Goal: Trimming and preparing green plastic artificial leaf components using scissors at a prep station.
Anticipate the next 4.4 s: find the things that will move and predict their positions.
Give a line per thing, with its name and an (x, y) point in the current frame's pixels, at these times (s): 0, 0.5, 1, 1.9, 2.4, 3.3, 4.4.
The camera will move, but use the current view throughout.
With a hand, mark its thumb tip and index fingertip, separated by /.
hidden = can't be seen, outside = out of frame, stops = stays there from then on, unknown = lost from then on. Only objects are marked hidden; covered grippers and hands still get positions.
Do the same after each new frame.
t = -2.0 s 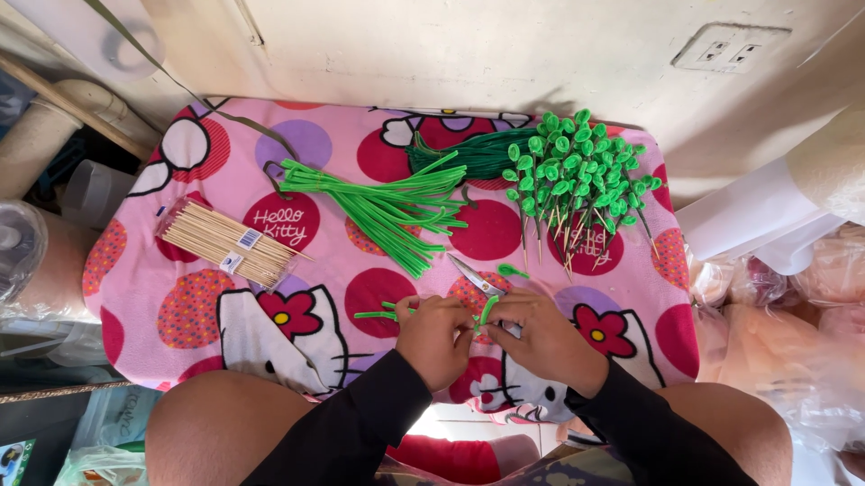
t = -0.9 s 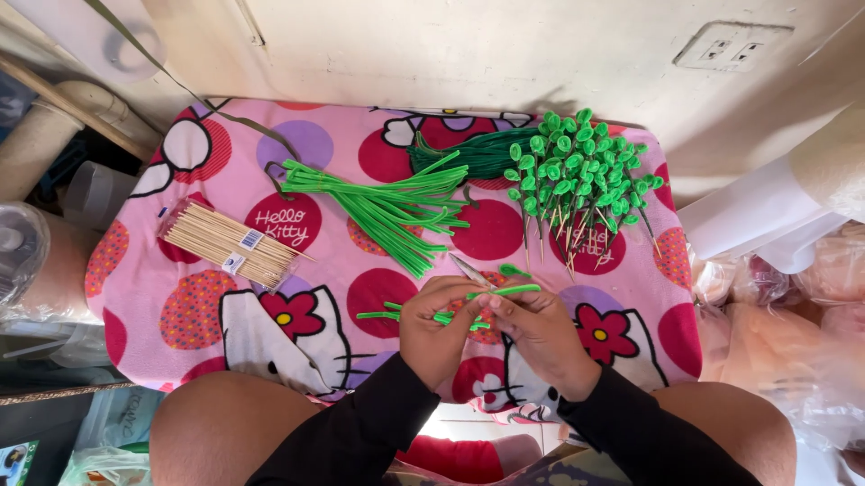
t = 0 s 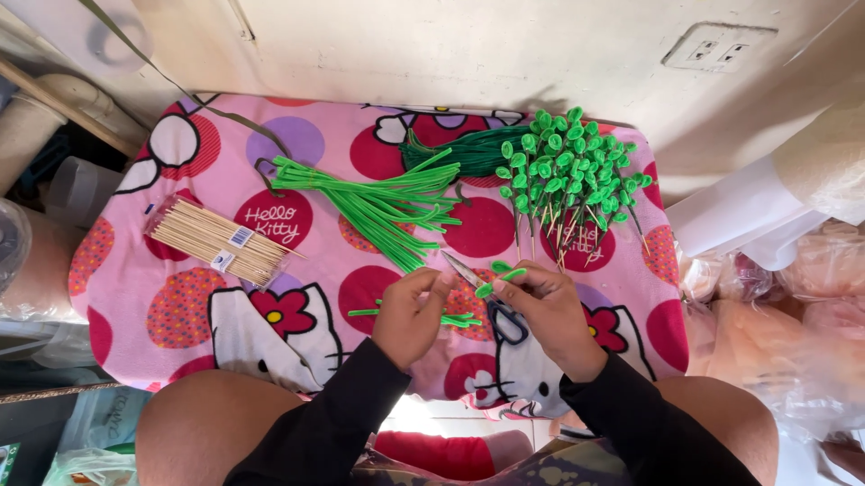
short green pipe cleaner: (495, 283) (483, 293) (480, 309) (475, 312) (476, 303) (470, 322) (470, 322)
left hand: (456, 279)/(463, 292) (471, 305)/(473, 300) (478, 329)/(483, 326) (463, 313)/(475, 309) (471, 309)/(479, 306) (458, 317)/(466, 314) (471, 326)/(477, 323)
right hand: (494, 287)/(495, 291) (480, 296)/(475, 293) (486, 313)/(477, 309) (482, 316)/(471, 304) (484, 306)/(489, 290) (484, 328)/(475, 318) (480, 319)/(485, 337)

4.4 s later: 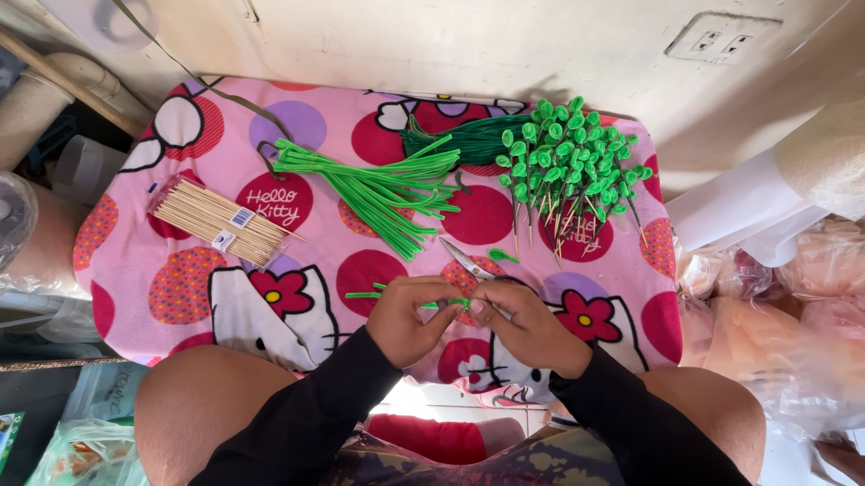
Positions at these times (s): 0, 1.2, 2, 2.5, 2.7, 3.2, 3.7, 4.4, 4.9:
short green pipe cleaner: (462, 302) (467, 291) hidden hidden hidden (509, 263) stops
short green pipe cleaner: hidden hidden (442, 305) (457, 291) (467, 269) (467, 333) (468, 331) (468, 282) (476, 292)
left hand: (463, 308)/(469, 305) (453, 296)/(461, 291) (428, 313)/(438, 303) (416, 319)/(419, 314) (431, 306)/(431, 302) (469, 321)/(473, 316) (465, 309)/(469, 309) (461, 281)/(463, 279) (468, 293)/(469, 286)
right hand: (473, 301)/(477, 318) (482, 298)/(476, 302) (495, 288)/(489, 275) (501, 285)/(500, 280) (519, 272)/(516, 269) (477, 305)/(479, 303) (479, 299)/(479, 296) (476, 289)/(474, 288) (486, 299)/(483, 296)

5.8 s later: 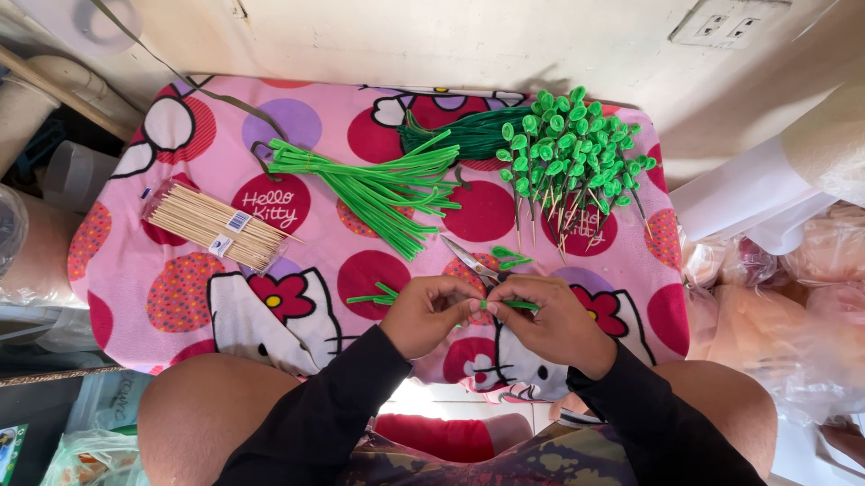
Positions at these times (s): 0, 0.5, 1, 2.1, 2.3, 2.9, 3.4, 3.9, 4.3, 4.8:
short green pipe cleaner: (500, 305) (483, 297) (472, 299) (485, 327) (480, 321) (496, 274) (497, 282) (488, 292) (481, 316) (496, 271)
left hand: (478, 303)/(482, 299) (466, 303)/(474, 299) (461, 303)/(465, 302) (472, 302)/(475, 300) (465, 301)/(466, 297) (470, 289)/(469, 276) (480, 304)/(478, 302) (470, 315)/(471, 313) (457, 328)/(464, 327) (473, 286)/(473, 284)
right hand: (490, 301)/(489, 307) (485, 302)/(479, 302) (486, 299)/(480, 298) (482, 301)/(479, 309) (476, 305)/(471, 290) (483, 296)/(479, 304) (485, 302)/(482, 299) (482, 309)/(483, 315) (477, 327)/(470, 325) (486, 281)/(484, 276)

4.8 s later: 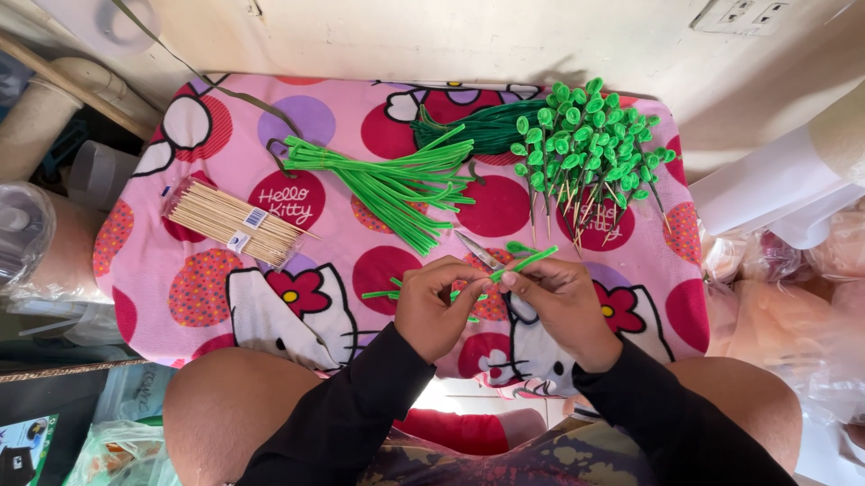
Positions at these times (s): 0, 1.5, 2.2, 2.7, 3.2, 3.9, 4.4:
short green pipe cleaner: (514, 267) (500, 283) (503, 270) (498, 286) (491, 293) stops
left hand: (490, 283)/(490, 280) (488, 287)/(489, 284) (484, 282)/(490, 271) (487, 292)/(491, 288) (486, 300)/(489, 302) (489, 302)/(491, 303) (479, 292)/(487, 290)
right hand: (503, 277)/(501, 272) (502, 289)/(499, 288) (507, 273)/(509, 283) (504, 285)/(499, 290) (499, 292)/(492, 294) stops

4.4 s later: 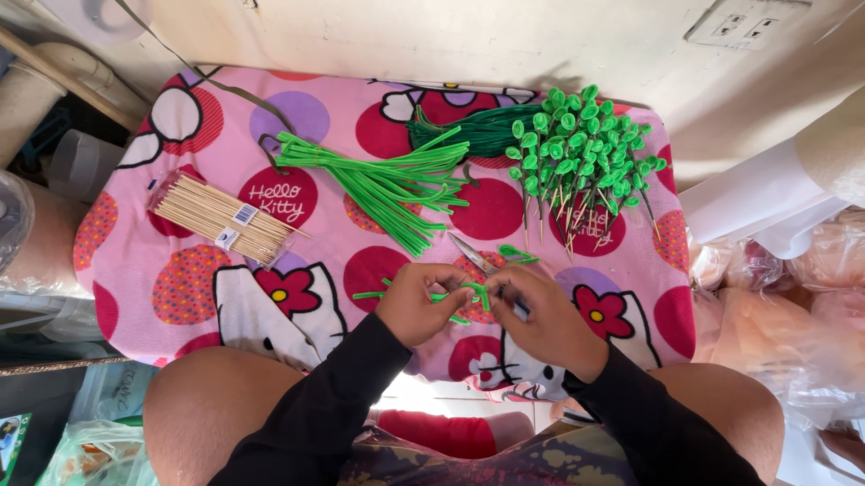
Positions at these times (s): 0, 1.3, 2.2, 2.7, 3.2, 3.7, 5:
short green pipe cleaner: (480, 292) (486, 297) (477, 302) (475, 301) (519, 255) (529, 250) (529, 250)
short green pipe cleaner: hidden hidden hidden hidden hidden (448, 299) (470, 343)
left hand: (472, 294)/(479, 291) (489, 302)/(493, 302) (477, 303)/(476, 310) (471, 309)/(478, 307) (456, 293)/(458, 286) (423, 293)/(432, 292) (489, 324)/(494, 317)
right hand: (487, 298)/(484, 294) (495, 294)/(493, 308) (485, 313)/(481, 303) (487, 305)/(486, 305) (537, 274)/(528, 267) (478, 307)/(473, 303) (499, 316)/(499, 312)

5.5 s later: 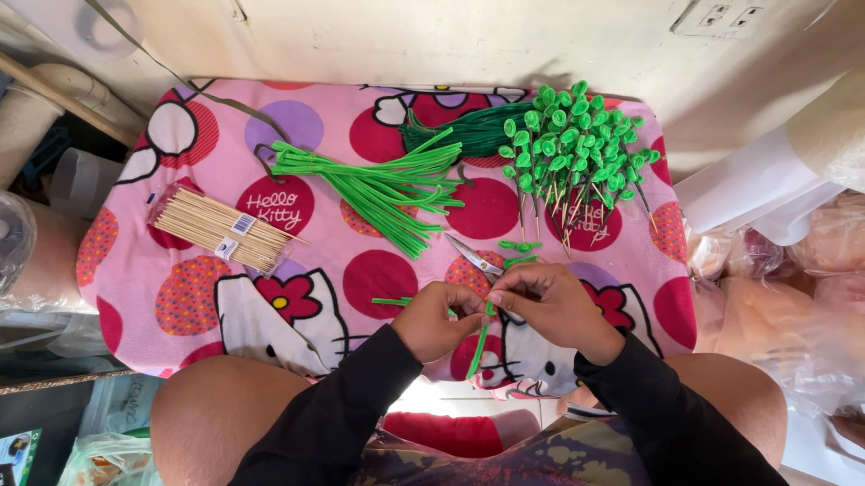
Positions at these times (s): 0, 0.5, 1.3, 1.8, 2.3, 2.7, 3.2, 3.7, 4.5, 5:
short green pipe cleaner: (481, 337) (474, 276) (489, 288) (487, 289) (498, 291) (482, 295) (487, 264) (491, 307) (499, 323) (508, 267)
left hand: (486, 319)/(491, 316) (467, 275)/(471, 273) (487, 283)/(485, 279) (484, 283)/(483, 277) (479, 285)/(481, 275) (473, 296)/(477, 297) (474, 298)/(481, 298) (484, 304)/(489, 303) (475, 299)/(477, 301) (483, 297)/(478, 285)
right hand: (493, 299)/(491, 299) (478, 281)/(476, 280) (496, 291)/(489, 296) (496, 292)/(486, 293) (495, 291)/(490, 293) (495, 297)/(491, 298) (492, 285)/(483, 290) (493, 292)/(488, 304) (489, 313)/(477, 292) (497, 288)/(496, 299)

